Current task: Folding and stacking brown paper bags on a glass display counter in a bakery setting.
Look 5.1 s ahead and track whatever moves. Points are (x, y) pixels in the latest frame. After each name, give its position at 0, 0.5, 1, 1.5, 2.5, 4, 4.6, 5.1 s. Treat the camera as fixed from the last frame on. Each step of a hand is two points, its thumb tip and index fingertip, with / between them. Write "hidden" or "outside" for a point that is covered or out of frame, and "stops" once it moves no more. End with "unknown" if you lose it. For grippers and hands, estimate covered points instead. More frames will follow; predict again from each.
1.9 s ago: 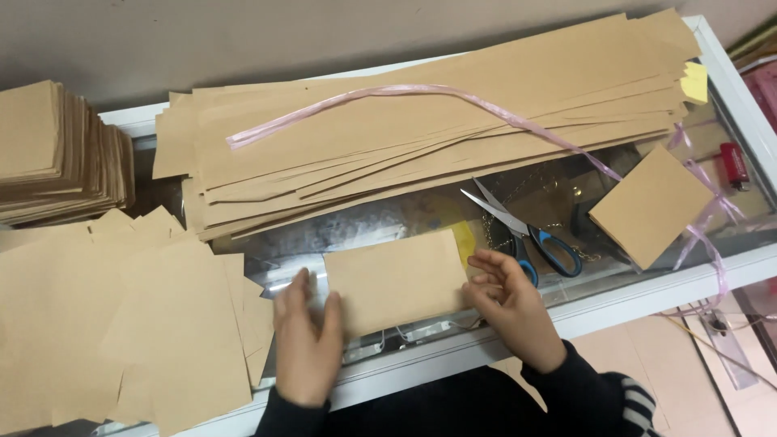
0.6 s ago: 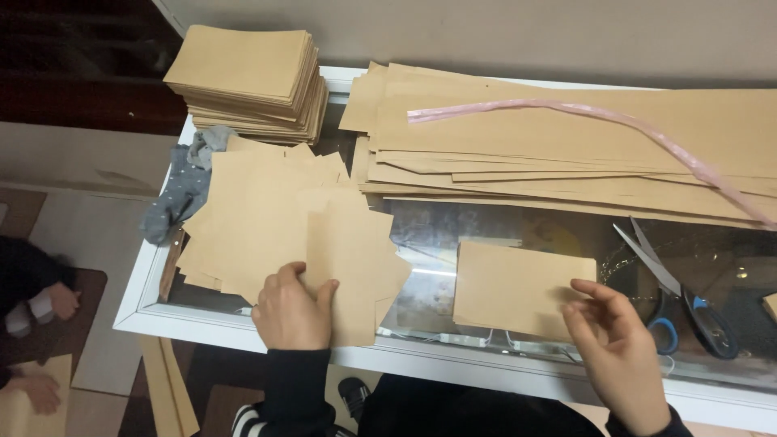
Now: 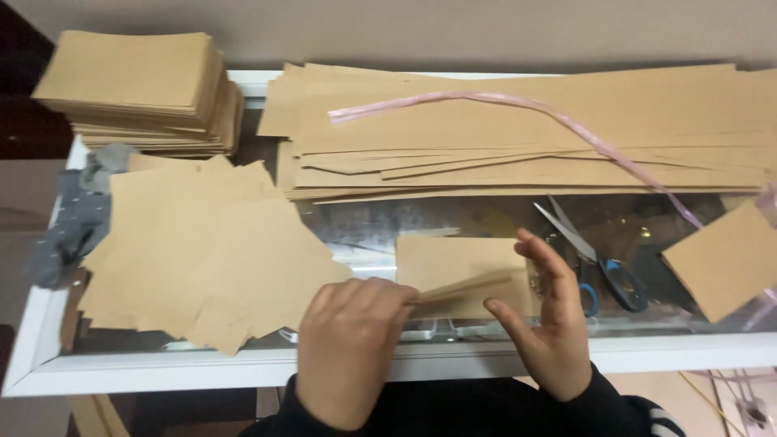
brown paper sheet: (455, 297) (481, 274) (474, 270) (463, 264) stops
brown paper sheet: (249, 269) (249, 269) (249, 269) (249, 269) (247, 282) (488, 289) (480, 296) (481, 278)
left hand: (413, 303)/(410, 301) (408, 277)/(418, 265) (393, 273)/(388, 250) (371, 273)/(361, 258) (283, 305)/(193, 290) (457, 305)/(477, 284) (428, 310)/(447, 296) (417, 284)/(425, 270)
right hand: (495, 300)/(526, 248) (540, 288)/(546, 266) (537, 283)/(543, 258) (531, 283)/(544, 253) (517, 281)/(519, 259) (525, 292)/(527, 274) (525, 291)/(515, 281) (540, 288)/(541, 266)

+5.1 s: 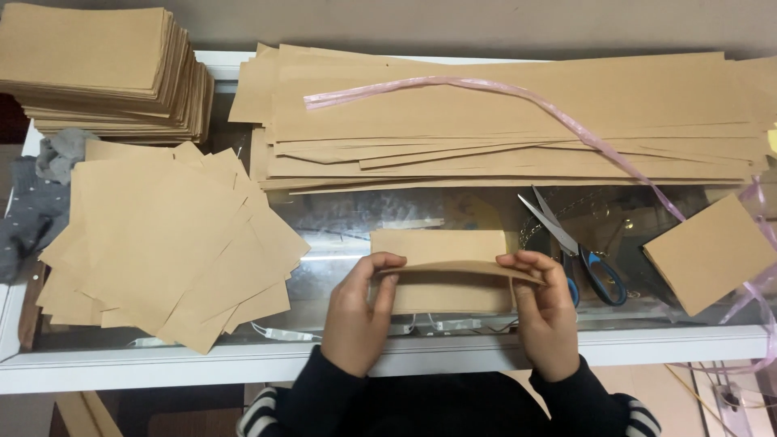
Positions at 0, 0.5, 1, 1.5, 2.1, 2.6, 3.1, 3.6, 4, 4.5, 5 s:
brown paper sheet: (456, 271) (450, 279) (436, 272) stops
brown paper sheet: (136, 233) (136, 233) (136, 233) (136, 233) (120, 216) (114, 227) (95, 223) (87, 217) (443, 306) (456, 269) (457, 277)
left hand: (391, 277)/(400, 262) (380, 262)/(378, 246) (378, 282)/(358, 257) (378, 284)/(354, 254) (194, 252)/(116, 224) (169, 239)/(77, 211) (147, 252)/(13, 218) (122, 257)/(110, 258) (395, 277)/(403, 287) (391, 277)/(392, 255) (382, 281)/(396, 264)
right hand: (519, 280)/(520, 258) (519, 274)/(529, 246) (502, 290)/(523, 251) (493, 304)/(526, 258) (500, 294)/(514, 255) (500, 289)/(508, 256) (495, 288)/(502, 254) (492, 286)/(497, 252) (481, 305)/(543, 239) (508, 282)/(512, 266) (514, 281)/(520, 271)

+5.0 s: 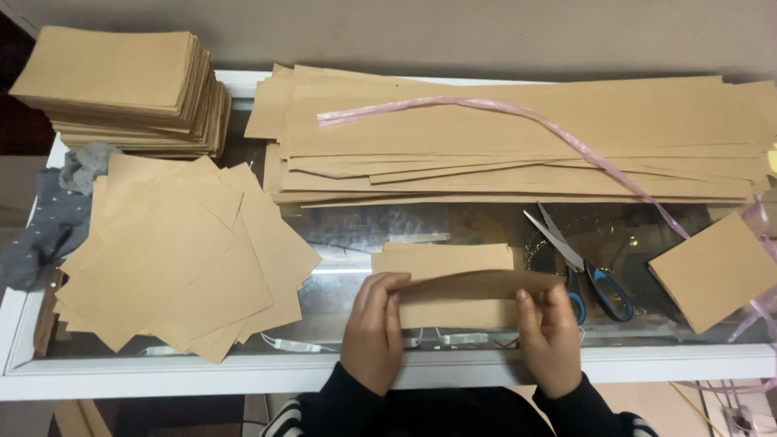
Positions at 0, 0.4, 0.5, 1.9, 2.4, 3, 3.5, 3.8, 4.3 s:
brown paper sheet: (474, 286) (445, 284) (435, 275) (435, 275) (435, 275) (435, 275) (435, 275) (435, 275) hidden
brown paper sheet: (170, 261) (170, 261) (170, 261) (179, 265) (201, 253) (466, 307) (467, 293) (476, 288) (452, 285)
left hand: (391, 293)/(405, 276) (382, 298)/(366, 266) (380, 300)/(361, 270) (180, 260)/(110, 262) (192, 263)/(167, 272) (446, 319)/(425, 311) (402, 298)/(401, 279) (395, 291)/(407, 272) (414, 334)/(374, 277)
right hand: (521, 296)/(526, 286) (504, 301)/(519, 267) (505, 303)/(524, 269) (517, 296)/(545, 254) (511, 295)/(534, 255) (506, 300)/(512, 287) (516, 298)/(527, 273) (526, 291)/(538, 261) (487, 333)/(530, 265)

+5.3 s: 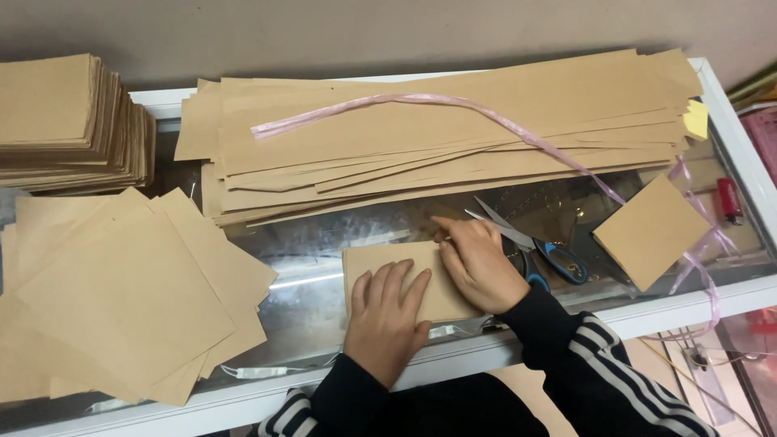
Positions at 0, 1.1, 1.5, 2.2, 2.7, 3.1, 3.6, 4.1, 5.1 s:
brown paper sheet: (128, 297) (142, 309) (137, 309) (430, 289) (424, 279) (419, 283) (433, 282) (416, 285) (417, 283)
left hand: (421, 323)/(426, 274) (175, 316)/(61, 350) (116, 343)/(98, 334) (392, 310)/(385, 284) (358, 295)/(359, 276) (362, 300)/(361, 283) (362, 299)/(343, 256) (364, 318)/(341, 283) (385, 337)/(383, 237)
right hand: (443, 242)/(432, 221) (452, 283)/(448, 258) (437, 293)/(427, 272) (480, 293)/(488, 267) (489, 278)/(486, 262) (489, 279)/(485, 271) (497, 282)/(497, 250) (479, 292)/(493, 255) (455, 325)/(439, 234)

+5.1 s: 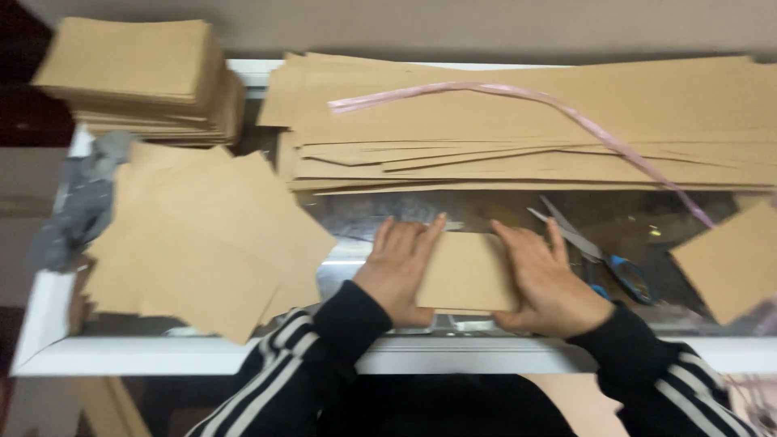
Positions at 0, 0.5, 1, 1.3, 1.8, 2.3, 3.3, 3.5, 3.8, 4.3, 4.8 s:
brown paper sheet: (194, 267) (194, 267) (186, 278) (178, 276) (160, 277) (169, 285) (209, 291) (278, 287) (330, 286) (324, 294) (333, 304)
left hand: (427, 317)/(440, 219) (203, 271)/(111, 275) (183, 289)/(136, 287) (181, 285)/(124, 273) (160, 284)/(116, 256) (189, 318)/(134, 283) (202, 338)/(194, 315) (238, 318)/(229, 309) (297, 312)/(300, 294) (296, 323)/(298, 306) (277, 308)/(298, 299)
right hand: (498, 319)/(496, 225) (487, 332)/(502, 247) (458, 321)/(456, 257) (443, 327)/(438, 273) (287, 290)/(287, 249) (206, 261)/(232, 221) (241, 302)/(237, 259) (303, 291)/(298, 250) (362, 297)/(352, 262) (361, 311)/(350, 274) (422, 320)/(424, 257)

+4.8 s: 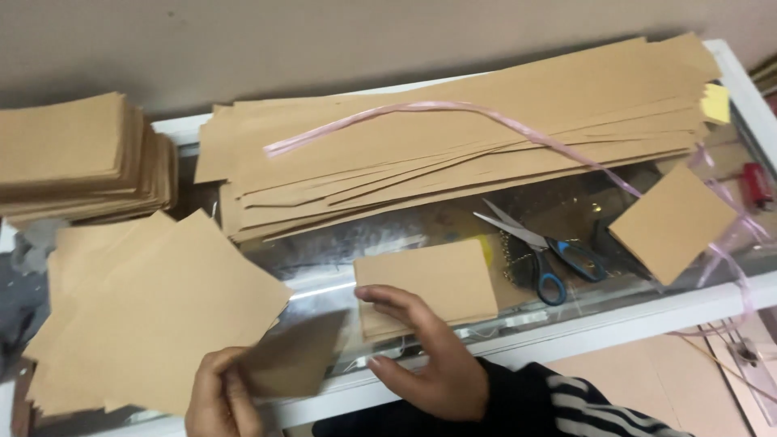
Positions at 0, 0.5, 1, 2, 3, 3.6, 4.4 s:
brown paper sheet: (291, 356) (434, 325) (424, 291) stops
left hand: (233, 373)/(254, 358) (355, 338)/(363, 325) (357, 304)/(354, 285) (398, 318)/(360, 277) (369, 245)/(362, 232) (143, 374)/(54, 409) (145, 383)/(73, 388)
right hand: (372, 358)/(365, 294) (481, 309)/(478, 295) (473, 285)/(491, 247) (458, 337)/(475, 274) (442, 383)/(431, 350) (353, 383)/(337, 367) (244, 322)/(234, 293)

